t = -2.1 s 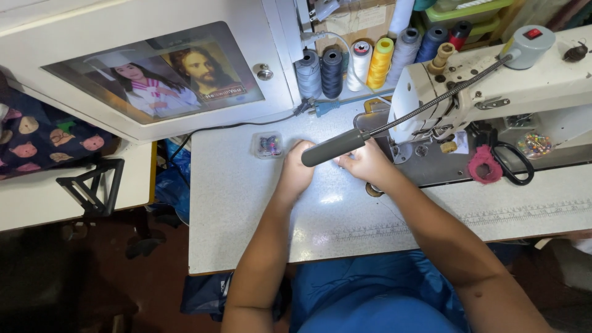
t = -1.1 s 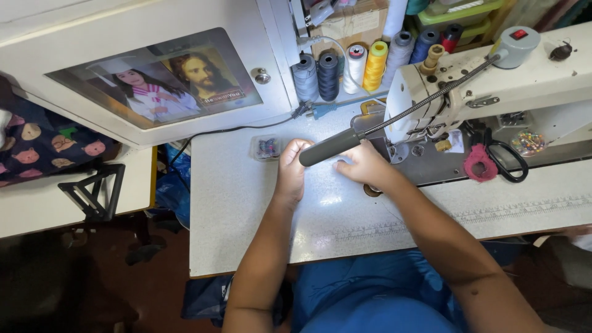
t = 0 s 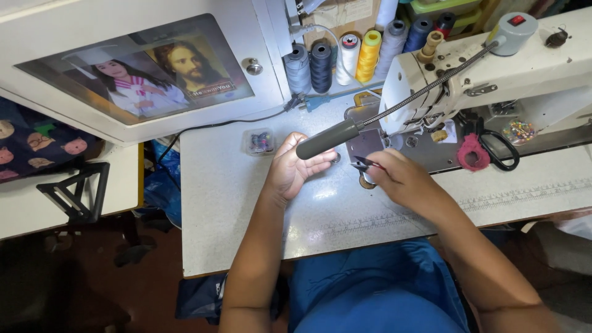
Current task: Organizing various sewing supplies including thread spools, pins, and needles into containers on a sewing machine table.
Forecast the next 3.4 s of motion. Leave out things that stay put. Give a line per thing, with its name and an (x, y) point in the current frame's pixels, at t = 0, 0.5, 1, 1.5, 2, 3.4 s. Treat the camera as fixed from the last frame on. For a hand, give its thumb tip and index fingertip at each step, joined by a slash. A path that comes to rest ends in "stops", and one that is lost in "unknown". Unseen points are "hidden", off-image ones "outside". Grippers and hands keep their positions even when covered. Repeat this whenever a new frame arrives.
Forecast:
red thread snips: (366, 164) hidden hidden hidden hidden (394, 162)
left hand: (306, 140)/(307, 144) (310, 141)/(312, 145) (316, 146)/(317, 146) (318, 147)/(319, 146) (317, 146)/(320, 145) (317, 160)/(319, 160)
right hand: (372, 166)/(365, 162) (342, 152)/(343, 151) (341, 153)/(351, 160) (340, 156)/(348, 164) (342, 160)/(345, 171) (394, 173)/(399, 161)

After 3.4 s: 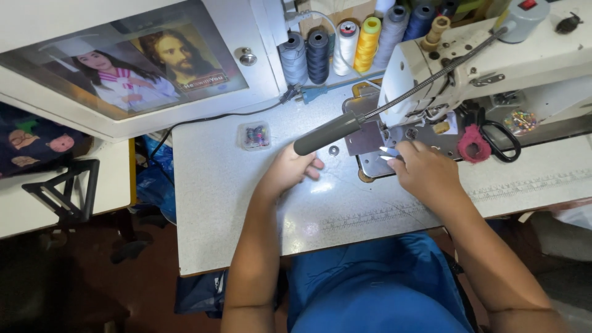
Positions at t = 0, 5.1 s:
small metal bobbin: (334, 150) (326, 164)
red thread snips: (392, 153) (418, 152)
left hand: (314, 152)/(316, 152) (316, 241)/(312, 225)
right hand: (393, 164)/(398, 152) (328, 169)/(324, 157)

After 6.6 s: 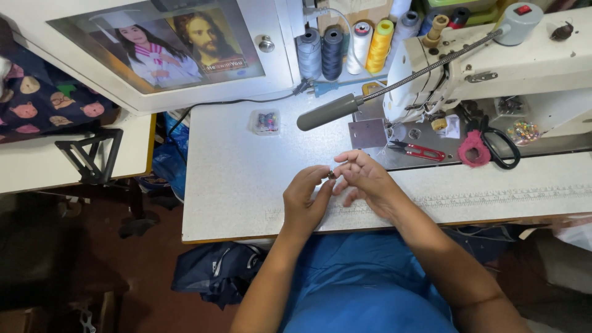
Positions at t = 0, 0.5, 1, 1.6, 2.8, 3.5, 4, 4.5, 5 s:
small metal bobbin: (331, 174) (347, 213) (387, 288) (383, 272) (402, 267) (405, 259) (401, 260) (406, 257) (404, 266)
left hand: (334, 180)/(331, 167) (345, 216)/(343, 205) (384, 288)/(387, 278) (381, 277)/(383, 266) (397, 274)/(401, 265) (398, 268)/(401, 260) (397, 264)/(401, 254) (401, 262)/(405, 255) (401, 267)/(405, 256)
right hand: (341, 171)/(337, 160) (354, 217)/(348, 213) (389, 258)/(392, 264) (397, 284)/(397, 288) (407, 273)/(416, 280) (411, 262)/(412, 266) (407, 264)/(408, 266) (410, 265)/(416, 273) (403, 252)/(405, 256)

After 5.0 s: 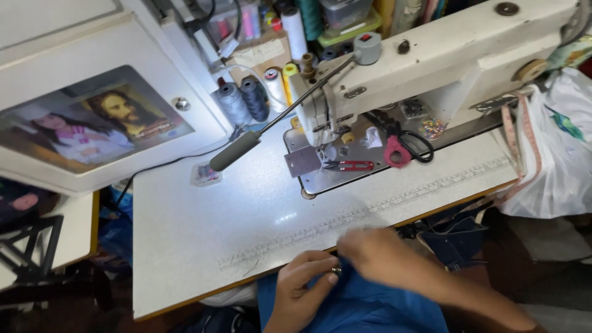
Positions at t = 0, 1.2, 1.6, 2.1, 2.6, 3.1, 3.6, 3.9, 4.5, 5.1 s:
small metal bobbin: (336, 271) (306, 250) (298, 256) outside (318, 309) (321, 283) (368, 241) (381, 270) (377, 264) (388, 263)
left hand: (333, 272)/(335, 261) (307, 256)/(305, 245) (299, 263)/(297, 252) outside/(318, 332) (311, 329)/(318, 323) (319, 290)/(322, 273) (370, 248)/(368, 238) (380, 272)/(378, 259) (380, 268)/(376, 256) (387, 268)/(386, 260)
right hand: (345, 259)/(350, 263) (332, 273)/(342, 276) (328, 278)/(334, 279) (261, 264)/(254, 258) (394, 176)/(391, 176) outside (383, 252)/(370, 232) (377, 246)/(371, 249) (394, 263)/(388, 267) (395, 260)/(387, 263)

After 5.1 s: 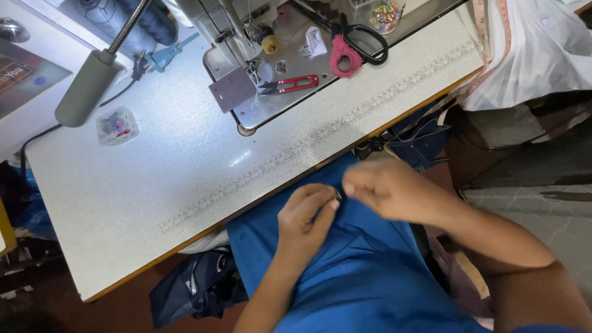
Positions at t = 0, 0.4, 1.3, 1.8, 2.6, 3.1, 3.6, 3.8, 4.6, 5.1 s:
small metal bobbin: (338, 195) (336, 194) (358, 214) (346, 208) (318, 213) (321, 218) (310, 214) (313, 212) (293, 205) (317, 190)
left hand: (336, 201)/(335, 193) (338, 201)/(336, 190) (353, 221)/(354, 212) (346, 214)/(346, 205) (318, 220)/(316, 211) (318, 222)/(319, 215) (309, 220)/(308, 211) (311, 219)/(311, 210) (299, 213)/(273, 213) (323, 195)/(289, 180)
right hand: (347, 189)/(339, 193) (356, 216)/(351, 221) (361, 205)/(363, 211) (361, 223)/(365, 229) (335, 208)/(339, 211) (332, 198)/(340, 202) (325, 210)/(339, 214) (323, 202)/(334, 207) (319, 190)/(308, 172) (319, 196)/(310, 186)

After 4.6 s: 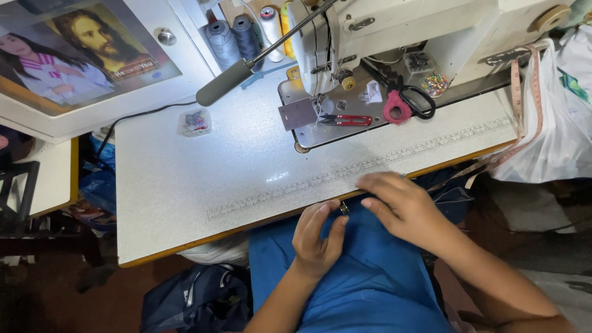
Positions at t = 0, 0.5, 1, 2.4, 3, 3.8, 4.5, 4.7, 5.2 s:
small metal bobbin: (343, 208) (364, 202) (396, 193) (309, 140) (311, 146) (313, 153) (308, 151) stops
grey gooseneck lamp: (224, 83) (224, 83) (224, 83) (224, 83) (302, 128) (320, 129) stops
left hand: (344, 218)/(327, 209) (365, 210)/(342, 188) (392, 198)/(375, 171) (236, 118)/(192, 86) (296, 167)/(273, 149) (308, 160)/(306, 145) (309, 155)/(305, 145) stops
right hand: (364, 204)/(356, 188) (365, 207)/(360, 196) (399, 196)/(396, 184) (309, 144)/(307, 133) (317, 148)/(316, 144) (317, 158)/(314, 144) (314, 153)/(310, 141) (311, 153)/(305, 141) (312, 154)/(307, 147)

